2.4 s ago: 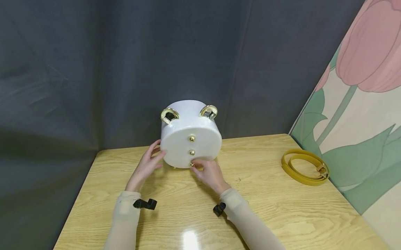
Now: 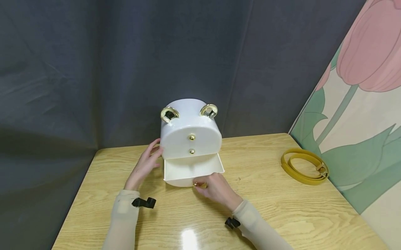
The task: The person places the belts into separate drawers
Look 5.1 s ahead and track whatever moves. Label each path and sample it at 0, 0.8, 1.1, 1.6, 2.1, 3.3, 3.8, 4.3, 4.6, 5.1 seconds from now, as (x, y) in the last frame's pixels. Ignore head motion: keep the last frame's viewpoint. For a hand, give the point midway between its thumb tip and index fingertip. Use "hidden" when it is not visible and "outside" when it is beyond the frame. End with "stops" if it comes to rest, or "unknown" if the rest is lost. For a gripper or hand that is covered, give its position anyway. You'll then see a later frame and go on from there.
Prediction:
right hand: (199, 186) (199, 191) (199, 192) (199, 193) (201, 189) (237, 178) (261, 169) (295, 166) (299, 171) (300, 174)

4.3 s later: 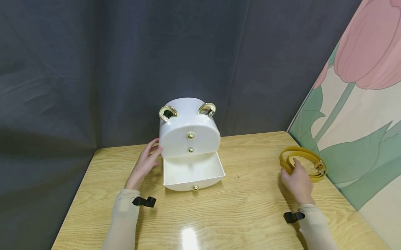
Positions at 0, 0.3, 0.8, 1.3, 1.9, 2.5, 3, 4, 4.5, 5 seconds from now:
coiled yellow belt: (303, 164) (303, 164) (303, 164) (302, 165) (304, 165) (298, 163) (287, 161) (268, 160) (259, 160) (247, 163)
right hand: (293, 163) (298, 169) (298, 172) (294, 173) (297, 170) (296, 170) (290, 167) (276, 170) (268, 172) (259, 177)

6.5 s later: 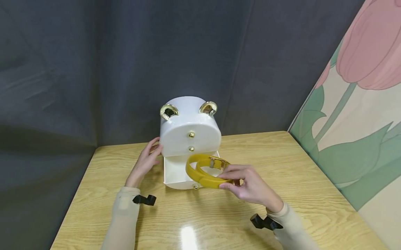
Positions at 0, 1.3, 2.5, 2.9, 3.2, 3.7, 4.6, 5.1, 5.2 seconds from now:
coiled yellow belt: (210, 172) (191, 165) (189, 164) (187, 166) (185, 167) (185, 165) (189, 160) stops
right hand: (222, 184) (199, 176) (198, 177) (200, 179) (196, 179) (198, 181) (196, 176) (200, 175) (200, 181)

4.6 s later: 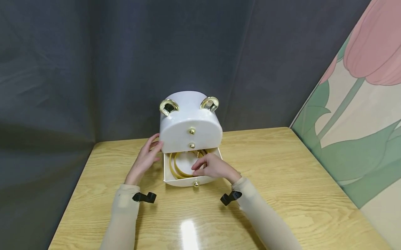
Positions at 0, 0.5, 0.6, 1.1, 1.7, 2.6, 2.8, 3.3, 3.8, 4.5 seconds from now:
white bottom drawer with gold knob: (194, 170) (194, 170) (194, 170) (194, 170) (194, 168) (192, 163) (192, 162) (191, 159) (190, 156) (189, 155)
right hand: (197, 173) (201, 172) (201, 178) (198, 190) (197, 184) (196, 174) (194, 170) (193, 166) (192, 162) (192, 160)

